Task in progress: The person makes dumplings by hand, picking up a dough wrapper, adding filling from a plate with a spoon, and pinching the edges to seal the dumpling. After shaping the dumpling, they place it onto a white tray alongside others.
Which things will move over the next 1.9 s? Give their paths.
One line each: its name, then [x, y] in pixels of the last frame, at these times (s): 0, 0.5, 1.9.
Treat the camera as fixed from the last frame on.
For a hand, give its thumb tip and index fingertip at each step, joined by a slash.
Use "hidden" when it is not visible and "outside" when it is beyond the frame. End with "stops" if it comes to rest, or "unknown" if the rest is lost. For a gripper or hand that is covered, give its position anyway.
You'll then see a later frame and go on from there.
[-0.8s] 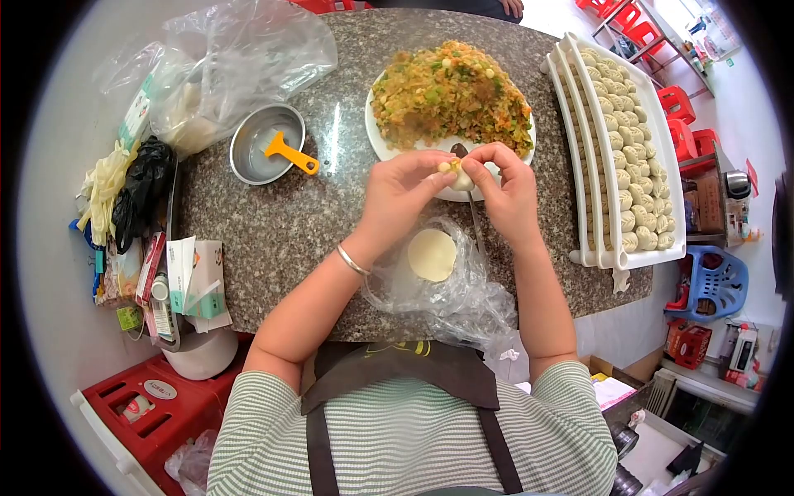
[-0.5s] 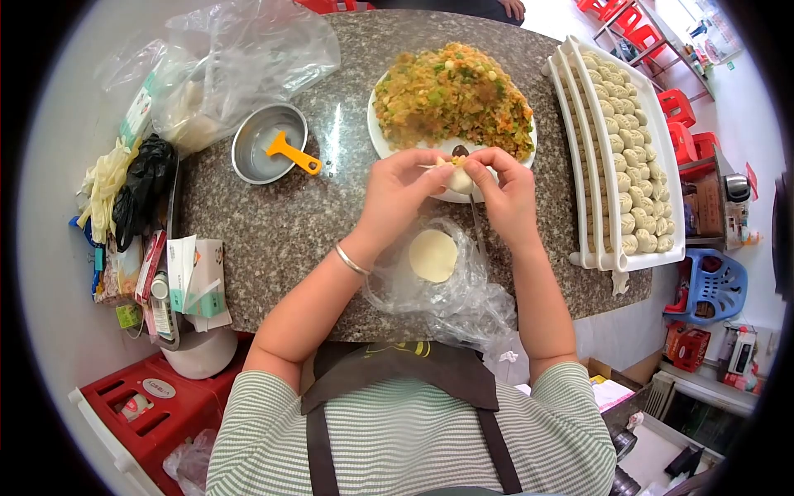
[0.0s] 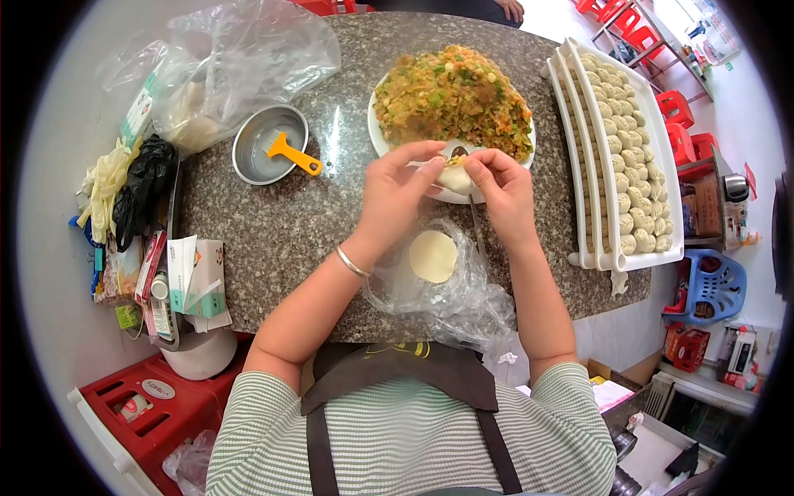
left hand: [438, 159]/[445, 149] [447, 179]/[449, 158] [445, 175]/[445, 168]

